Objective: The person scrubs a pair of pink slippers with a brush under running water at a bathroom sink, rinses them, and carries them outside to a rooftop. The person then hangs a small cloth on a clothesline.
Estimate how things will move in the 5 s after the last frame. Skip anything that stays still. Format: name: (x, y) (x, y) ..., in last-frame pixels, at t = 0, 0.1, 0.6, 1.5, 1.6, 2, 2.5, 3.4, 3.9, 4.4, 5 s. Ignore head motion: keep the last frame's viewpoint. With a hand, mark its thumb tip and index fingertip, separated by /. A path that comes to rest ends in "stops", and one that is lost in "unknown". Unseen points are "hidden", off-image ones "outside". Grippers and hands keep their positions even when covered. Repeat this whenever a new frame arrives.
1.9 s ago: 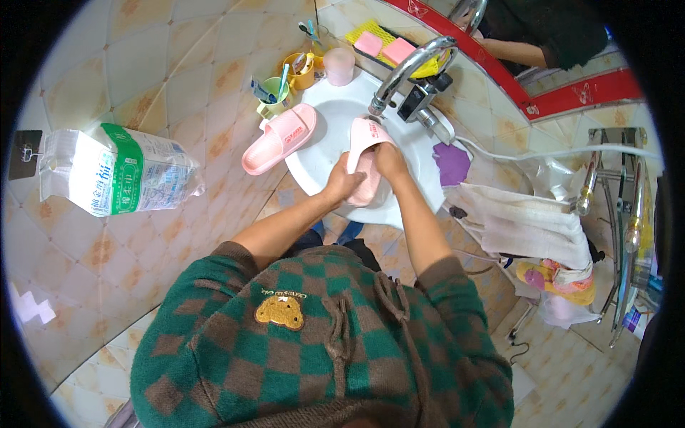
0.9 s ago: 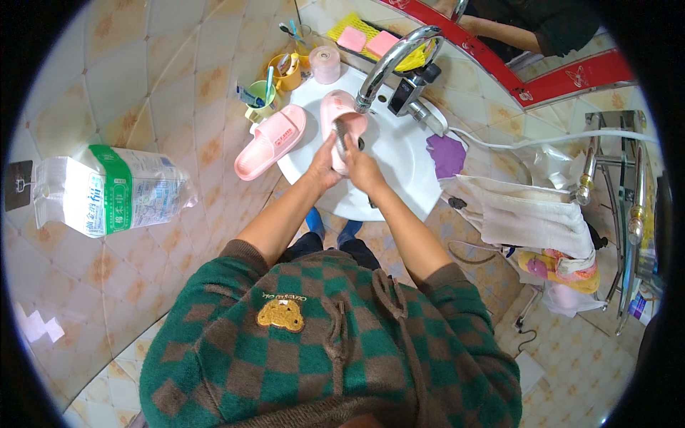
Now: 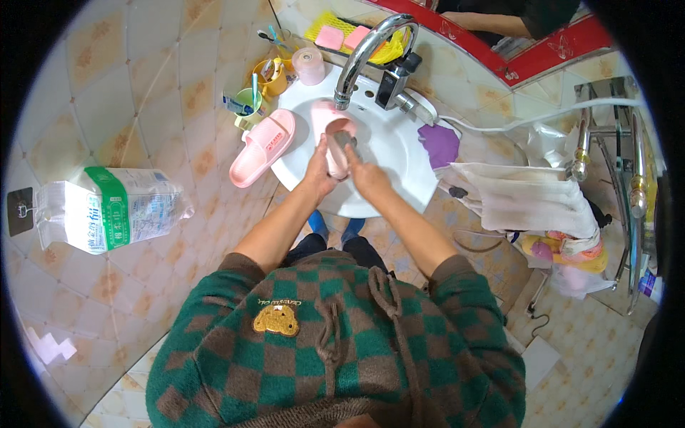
pink slipper: (333, 131) (320, 131) (324, 129) (341, 138) (341, 135) (335, 123) (347, 136) (354, 133) (363, 137) (362, 133) (346, 136)
gray scrub brush: (349, 152) (335, 169) (347, 149) (373, 190) (376, 195) (339, 174) (358, 182) (363, 181) (374, 157) (359, 185) (370, 184)
left hand: (322, 138)/(339, 141) (314, 136)/(329, 140) (324, 146)/(316, 140) (316, 125)/(328, 126) (306, 119)/(320, 121) (311, 122)/(330, 119) (321, 123)/(336, 124) (332, 134)/(343, 131) (345, 140)/(353, 135) (336, 132)/(352, 132) (343, 139)/(328, 136)
right hand: (354, 173)/(349, 149) (337, 174)/(333, 153) (339, 143)/(341, 128) (338, 153)/(334, 127) (336, 150)/(331, 126) (330, 157)/(323, 136) (337, 164)/(330, 151) (353, 157)/(342, 151) (379, 171)/(359, 151) (355, 155)/(340, 157) (365, 183)/(363, 167)

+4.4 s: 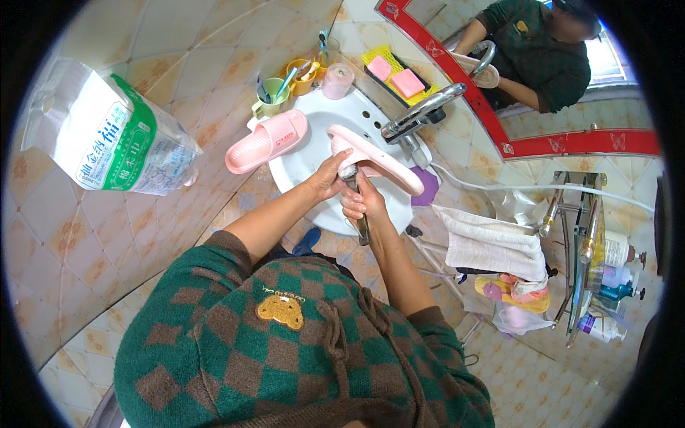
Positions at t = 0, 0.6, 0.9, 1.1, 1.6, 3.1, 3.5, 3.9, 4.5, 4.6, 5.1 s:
pink slipper: (371, 158) (348, 156) (338, 168) (329, 182) (283, 194) (285, 190) (281, 193) (280, 194) (283, 194) (283, 196) (313, 178)
gray scrub brush: (356, 203) (358, 205) (394, 187) (367, 156) (330, 185) (341, 176) (321, 162) (323, 162) (335, 164) (333, 166) (338, 163)
left hand: (351, 151)/(361, 154) (346, 158)/(330, 150) (338, 182)/(330, 154) (330, 193)/(333, 162) (296, 204)/(294, 172) (302, 203)/(297, 165) (302, 205)/(294, 165) (304, 208)/(296, 167) (303, 209)/(296, 168) (303, 208)/(296, 168) (319, 166)/(303, 145)
right hand: (361, 176)/(345, 174) (355, 203)/(355, 189) (374, 183)/(395, 161) (352, 161)/(378, 142) (324, 187)/(333, 171) (331, 173)/(343, 160) (309, 169)/(323, 162) (313, 170)/(327, 164) (320, 167)/(327, 165) (319, 169)/(327, 166) (327, 158)/(327, 165)

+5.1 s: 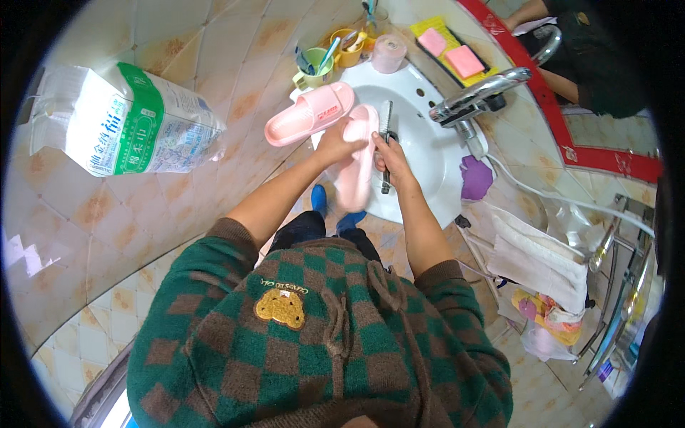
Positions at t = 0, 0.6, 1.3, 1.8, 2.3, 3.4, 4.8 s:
pink slipper: (358, 156) (406, 127) (406, 108) (413, 111) (409, 109) (401, 113) (427, 138)
gray scrub brush: (386, 142) (423, 150) (416, 140) (423, 143) (419, 144) (416, 147) (444, 162)
left hand: (365, 144)/(350, 120) (399, 115)/(396, 116) (396, 148)/(408, 138) (397, 149)/(408, 148) (399, 146)/(392, 149) (394, 129)/(395, 125) (417, 160)/(416, 143)
right hand: (374, 136)/(374, 143) (414, 139)/(411, 139) (403, 128)/(409, 118) (411, 130)/(422, 117) (406, 130)/(416, 122) (409, 131)/(404, 127) (420, 163)/(430, 148)

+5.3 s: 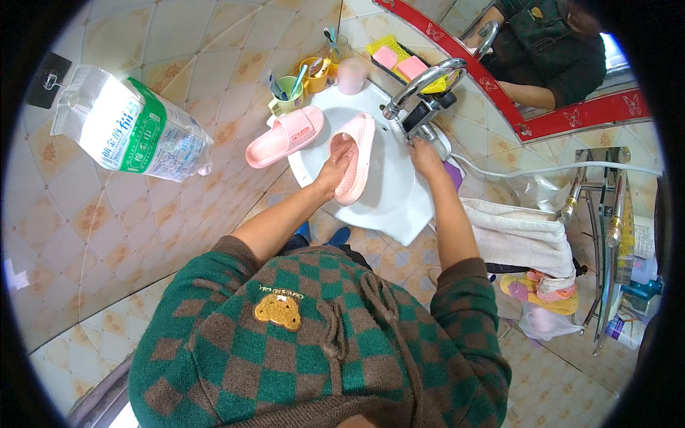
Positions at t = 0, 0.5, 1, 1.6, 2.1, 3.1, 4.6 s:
pink slipper: (354, 155) (348, 145) (352, 144) (344, 141) (340, 144) (358, 161) (349, 150)
gray scrub brush: (404, 131) (402, 130) (415, 122) (388, 158) (417, 134) (382, 139) (383, 158)
left hand: (348, 154)/(351, 147) (346, 143)/(347, 138) (348, 141)/(350, 136) (338, 141)/(341, 135) (335, 143)/(339, 136) (350, 151)/(357, 153) (349, 144)/(344, 144)
right hand: (412, 145)/(413, 143) (415, 145)/(411, 142) (429, 141)/(426, 141) (387, 162)/(392, 135) (429, 137)/(433, 133) (378, 151)/(382, 135) (373, 137)/(378, 137)

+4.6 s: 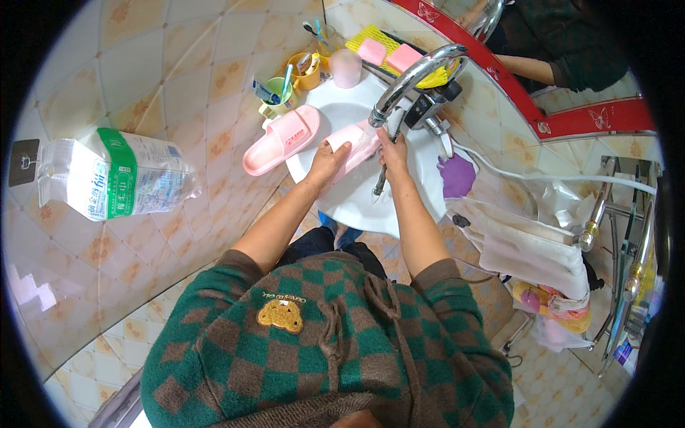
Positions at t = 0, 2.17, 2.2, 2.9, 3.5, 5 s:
pink slipper: (350, 149) (362, 156) (363, 156) (369, 148) (360, 154) (317, 163)
left hand: (348, 144)/(344, 142) (356, 137)/(365, 133) (356, 137)/(365, 134) (358, 138)/(370, 136) (345, 140)/(358, 140) (340, 155)/(340, 152)
right hand: (374, 133)/(381, 132) (372, 167)/(376, 146) (373, 166)/(377, 145) (368, 164)/(371, 143) (376, 157)/(384, 136) (371, 154)/(372, 135)

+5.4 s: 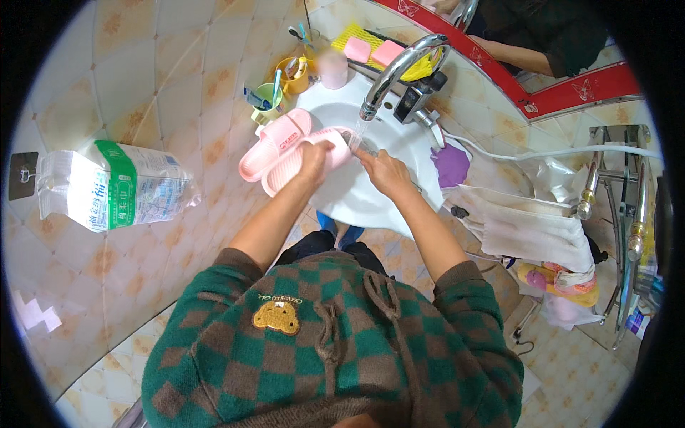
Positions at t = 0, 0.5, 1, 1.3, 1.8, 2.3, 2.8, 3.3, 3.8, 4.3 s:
pink slipper: (307, 159) (339, 160) (357, 132) (349, 156) (354, 170) (361, 176) (366, 146) (355, 161) (369, 158) (329, 151)
gray scrub brush: (377, 160) (401, 147) (370, 102) (378, 143) (366, 152) (353, 124) (374, 123) (370, 154) (361, 136) (369, 147)
left hand: (335, 144)/(334, 141) (341, 140)/(345, 140) (363, 149)/(337, 105) (361, 150)/(333, 119) (364, 148)/(346, 128) (370, 153)/(352, 130) (374, 161)/(355, 122) (365, 177)/(343, 139) (374, 178)/(358, 142) (346, 161)/(327, 125)
right hand: (364, 159)/(358, 150) (385, 145)/(394, 127) (360, 133)/(376, 98) (371, 154)/(371, 132) (366, 162)/(349, 144) (366, 151)/(352, 131) (368, 156)/(386, 122) (375, 170)/(365, 149) (369, 158)/(358, 141) (353, 142)/(352, 123)

